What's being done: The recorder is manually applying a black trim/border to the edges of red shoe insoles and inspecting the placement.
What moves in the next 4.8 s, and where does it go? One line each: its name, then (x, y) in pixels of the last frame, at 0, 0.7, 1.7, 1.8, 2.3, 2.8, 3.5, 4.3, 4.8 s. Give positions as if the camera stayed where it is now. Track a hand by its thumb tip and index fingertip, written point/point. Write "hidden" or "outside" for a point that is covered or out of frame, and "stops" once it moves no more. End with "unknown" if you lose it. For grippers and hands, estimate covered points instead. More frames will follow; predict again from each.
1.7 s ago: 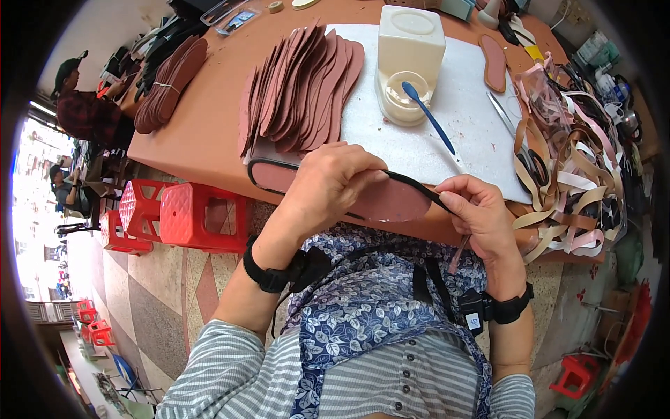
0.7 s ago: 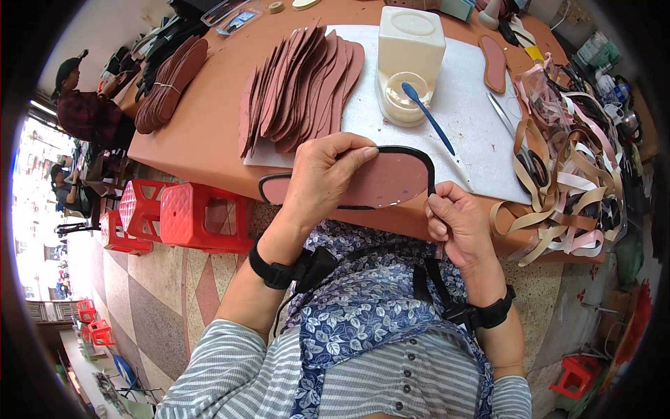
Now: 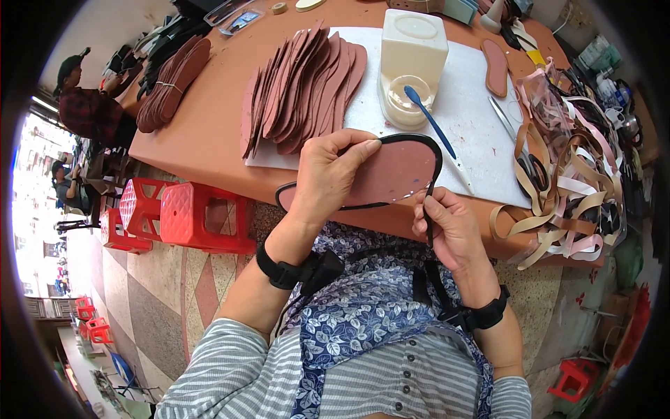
red insole with black edging: (371, 180) (376, 175) (381, 177) (380, 178) (381, 175) (383, 176) (400, 181) (409, 183) (343, 145)
black trim strip: (432, 184) (427, 187) (422, 189) (422, 189) (421, 186) (419, 187) (441, 186) (441, 191) (371, 157)
right hand: (427, 197)/(423, 199) (418, 200)/(414, 197) (409, 199)/(412, 188) (409, 198)/(412, 187) (413, 195)/(410, 193) (425, 181)/(418, 181) (455, 168)/(449, 173) (444, 183)/(442, 189) (457, 173)/(461, 164)

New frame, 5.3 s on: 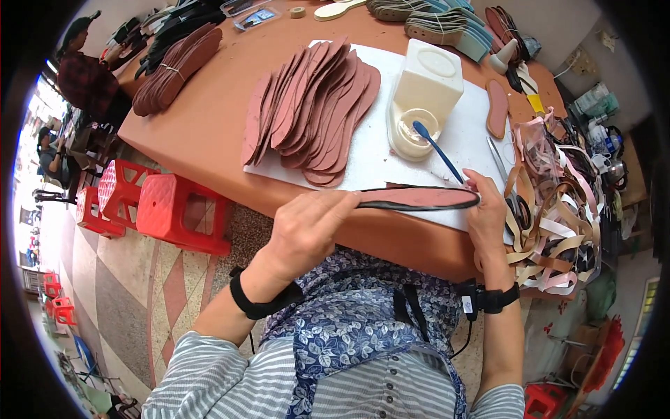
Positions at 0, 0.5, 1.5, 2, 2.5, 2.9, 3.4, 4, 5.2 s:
red insole with black edging: (398, 197) (394, 202) (404, 206) (406, 211) (397, 205) (411, 206) (409, 201) (411, 201) (402, 198)
black trim strip: (419, 186) (425, 187) (419, 186) (429, 191) stops
left hand: (329, 213)/(355, 193) (362, 219)/(380, 201) (392, 228)/(401, 197) (387, 224)/(403, 198) (370, 228)/(377, 189) (386, 230)/(405, 211) (398, 237)/(427, 223) (406, 237)/(423, 231) (408, 236)/(425, 229)
right hand: (463, 189)/(467, 173) (473, 220)/(473, 209) (408, 224)/(422, 189) (437, 236)/(452, 203) (453, 245)/(471, 219) (446, 251)/(455, 230) (441, 239)/(446, 232) stops

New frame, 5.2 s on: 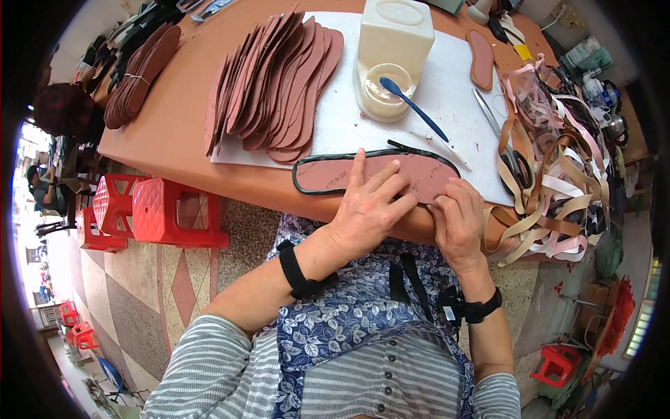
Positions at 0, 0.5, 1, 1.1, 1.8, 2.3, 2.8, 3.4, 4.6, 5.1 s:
red insole with black edging: (383, 166) (375, 163) (414, 173) (415, 172) (415, 170) (407, 172) (367, 172) (365, 170) (381, 169) (381, 169)
left hand: (395, 206)/(412, 196) (404, 204)/(409, 197) (413, 198)/(409, 191) (412, 198)/(408, 189) (412, 196)/(407, 188) (396, 189)/(399, 180) (318, 200)/(319, 167) (327, 189)/(319, 160) (361, 182)/(357, 153) (363, 184)/(358, 155)
right hand: (433, 205)/(438, 200) (433, 205)/(440, 200) (432, 204)/(438, 200) (433, 204)/(438, 200) (425, 226)/(437, 197) (431, 220)/(441, 191) (435, 216)/(444, 187) stops

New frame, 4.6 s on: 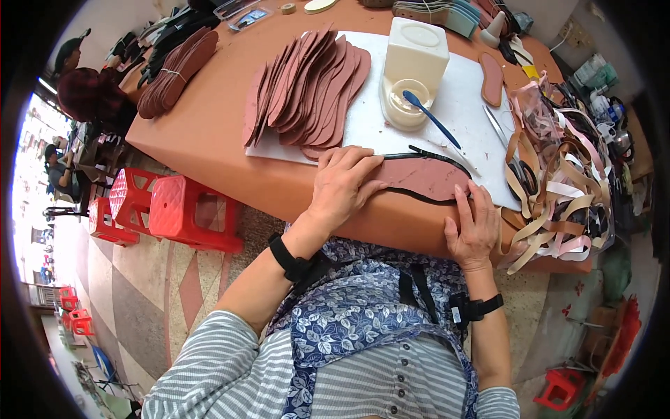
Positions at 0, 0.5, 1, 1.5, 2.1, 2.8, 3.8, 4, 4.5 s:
red insole with black edging: (400, 174) (400, 174) (388, 177) (385, 167) stops
black trim strip: (431, 155) (432, 156) (419, 152) (405, 134) stops
left hand: (381, 185)/(379, 158) (383, 187)/(380, 159) (373, 201)/(371, 165) (378, 194)/(370, 164) (359, 207)/(384, 187) (364, 206)/(387, 185) (79, 267)/(110, 281) (98, 256)/(129, 272) (124, 258)/(157, 268)
right hand: (450, 216)/(458, 188) (451, 217)/(457, 189) (452, 219)/(460, 192) (427, 227)/(436, 195) (397, 220)/(405, 183) (392, 221)/(403, 181) (392, 221)/(401, 181) (387, 219)/(398, 181) (386, 221)/(397, 182)

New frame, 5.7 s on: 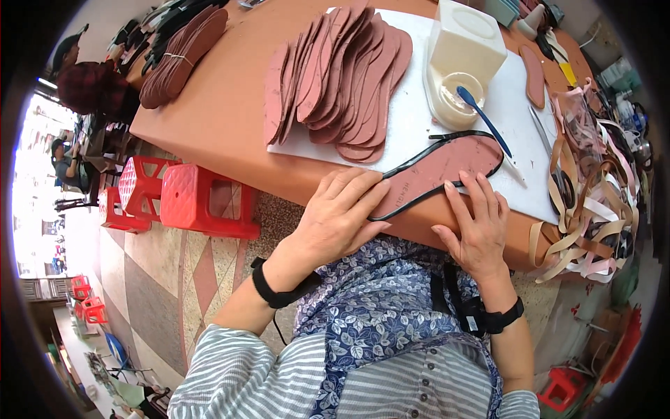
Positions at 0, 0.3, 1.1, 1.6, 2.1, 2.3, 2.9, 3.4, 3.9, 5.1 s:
red insole with black edging: (427, 174) (429, 172) (432, 170) (441, 167) (451, 163) (453, 162) (437, 167) (427, 173) (428, 173) (433, 170)
left hand: (383, 225)/(388, 183) (408, 223)/(403, 166) (426, 215)/(417, 154) (439, 211)/(428, 149) (449, 205)/(439, 144) (450, 204)/(443, 141) (426, 217)/(422, 155) (363, 232)/(360, 187) (367, 232)/(365, 190) (418, 203)/(412, 160)

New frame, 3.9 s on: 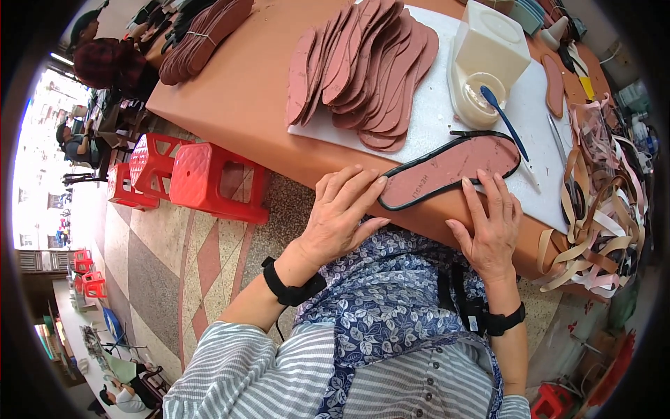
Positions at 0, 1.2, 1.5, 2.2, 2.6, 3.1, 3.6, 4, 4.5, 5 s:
red insole with black edging: (446, 169) (451, 166) (451, 165) (448, 167) (446, 166) (446, 171) (443, 176) (441, 177) (445, 200) (442, 191)
black trim strip: (473, 133) (472, 133) (472, 133) (470, 137) (468, 138) (469, 142) (469, 148) (468, 149) (467, 177) (471, 170)
left hand: (380, 223)/(383, 180) (434, 198)/(432, 154) (431, 194)/(430, 153) (423, 195)/(430, 155) (415, 199)/(426, 160) (410, 201)/(423, 164) (407, 205)/(420, 171) (406, 206)/(419, 170) (385, 222)/(408, 187) (373, 215)/(387, 200)
right hand: (449, 221)/(466, 181) (445, 218)/(468, 179) (453, 223)/(477, 183) (470, 221)/(494, 186) (471, 218)/(495, 184) (477, 217)/(503, 184) (470, 202)/(496, 163) (466, 193)/(492, 156) (517, 229)/(534, 203) (522, 221)/(526, 200)

